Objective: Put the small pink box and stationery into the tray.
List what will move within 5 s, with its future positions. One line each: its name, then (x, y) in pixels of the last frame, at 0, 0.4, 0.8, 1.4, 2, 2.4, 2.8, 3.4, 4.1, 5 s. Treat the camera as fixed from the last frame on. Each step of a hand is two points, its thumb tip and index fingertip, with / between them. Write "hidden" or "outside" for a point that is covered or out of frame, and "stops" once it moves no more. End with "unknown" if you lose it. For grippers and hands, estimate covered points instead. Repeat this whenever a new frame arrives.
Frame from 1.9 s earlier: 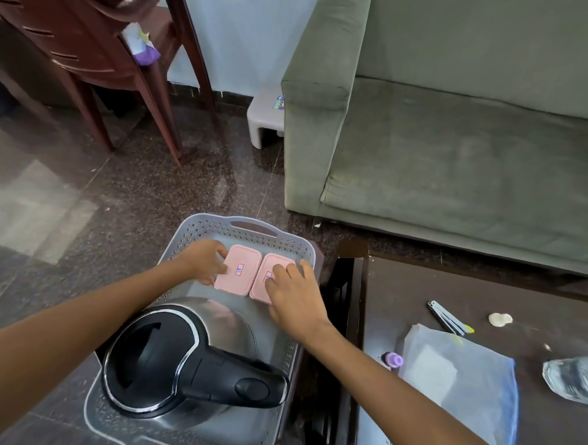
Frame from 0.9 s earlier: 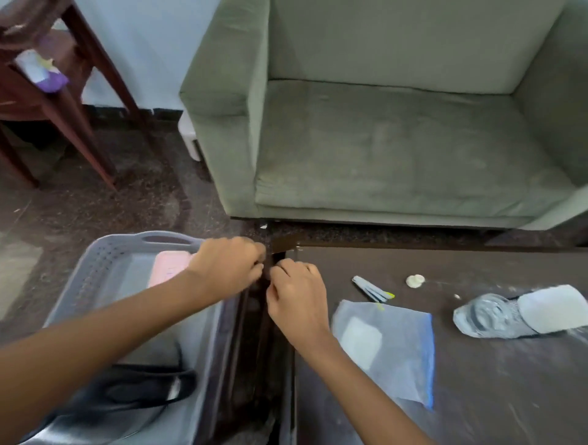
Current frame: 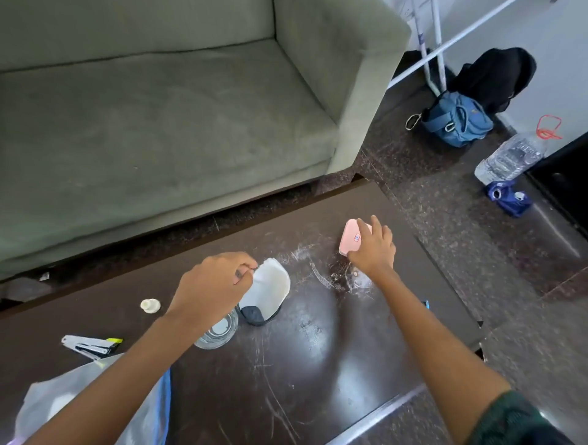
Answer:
small pink box: (353, 238) (351, 238) (269, 216) outside outside outside outside outside outside outside
silver staplers with yellow tips: (90, 346) (90, 346) (90, 346) (90, 346) (90, 346) (90, 346) (90, 346) (90, 346) (90, 346) (159, 372)
left hand: (244, 270)/(257, 268) (252, 261)/(263, 259) (212, 277)/(209, 206) outside outside outside outside outside outside (148, 394)/(150, 375)
right hand: (351, 253)/(361, 220) (347, 255)/(356, 225) (270, 246)/(277, 203) outside outside outside outside outside outside (235, 371)/(234, 373)

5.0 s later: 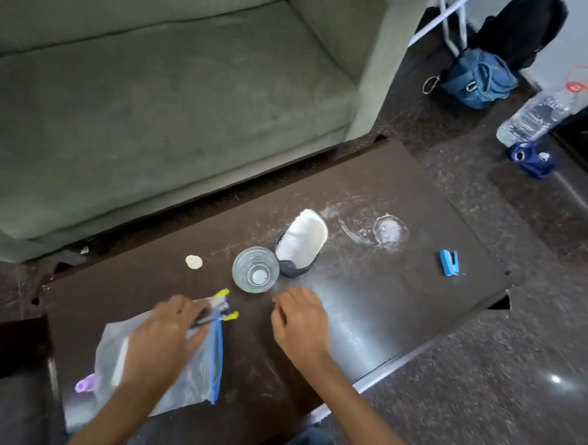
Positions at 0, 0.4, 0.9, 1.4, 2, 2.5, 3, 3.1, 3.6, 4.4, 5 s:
silver staplers with yellow tips: (213, 310) (361, 290) (382, 265) (74, 280) outside outside outside outside outside outside outside
small blue stapler: (449, 262) (449, 262) (426, 254) (185, 268) outside outside outside stops
left hand: (206, 326)/(204, 313) (359, 308)/(346, 298) (380, 273)/(367, 269) (97, 291)/(83, 278) outside outside outside outside outside outside (67, 382)/(68, 384)
right hand: (280, 307)/(279, 310) (419, 279)/(427, 262) (427, 259)/(430, 249) (185, 275)/(182, 233) outside outside outside outside outside (47, 432)/outside (153, 342)/(153, 348)

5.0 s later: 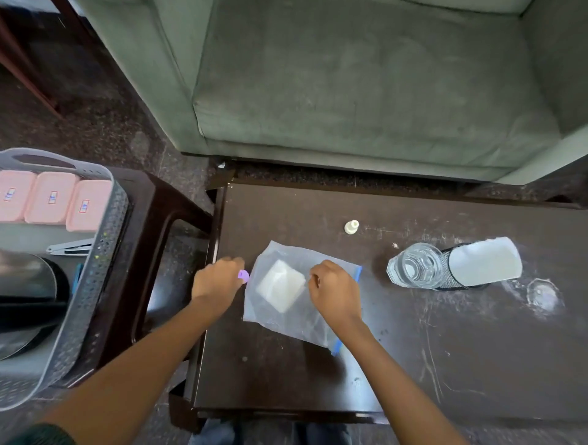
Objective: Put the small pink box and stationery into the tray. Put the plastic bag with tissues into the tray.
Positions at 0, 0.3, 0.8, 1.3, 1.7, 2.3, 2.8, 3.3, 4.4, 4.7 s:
small purple bottle: (243, 275) (228, 257) (195, 228) outside outside outside outside stops
small cream bottle: (351, 227) (347, 226) (284, 200) (29, 158) outside hidden hidden hidden hidden hidden
plastic zip bag with tissues: (296, 295) (296, 295) (296, 295) hidden hidden hidden hidden hidden (303, 294) (336, 296)
left hand: (241, 270)/(237, 271) (220, 253)/(220, 256) (184, 215)/(182, 214) outside outside outside outside outside (306, 316)/(308, 290) (310, 265)/(298, 219)
right hand: (320, 277)/(316, 283) (351, 231)/(351, 214) (288, 200)/(284, 189) (23, 157)/(11, 149) outside outside outside (4, 154)/outside (337, 330)/(337, 321) (372, 303)/(370, 304)

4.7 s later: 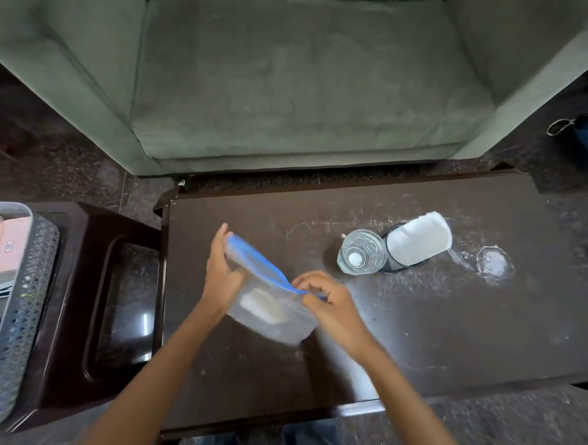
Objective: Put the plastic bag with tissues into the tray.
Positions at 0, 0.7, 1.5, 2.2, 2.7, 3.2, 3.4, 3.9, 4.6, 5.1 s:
plastic zip bag with tissues: (268, 295) (259, 279) (264, 292) (261, 293) (245, 302) (224, 308) (231, 325) (147, 323) outside outside
left hand: (247, 268)/(231, 225) (252, 275)/(251, 275) (249, 280)/(252, 276) (230, 305)/(232, 292) (208, 283)/(218, 278) (213, 310)/(181, 259) (216, 320)/(197, 262) (124, 311)/(111, 288) outside outside
right hand: (298, 297)/(294, 298) (295, 284)/(293, 282) (300, 287)/(300, 278) (305, 294)/(296, 287) (285, 279)/(283, 278) (269, 273)/(296, 241) (218, 290)/(225, 276) (178, 322)/(169, 285) outside outside

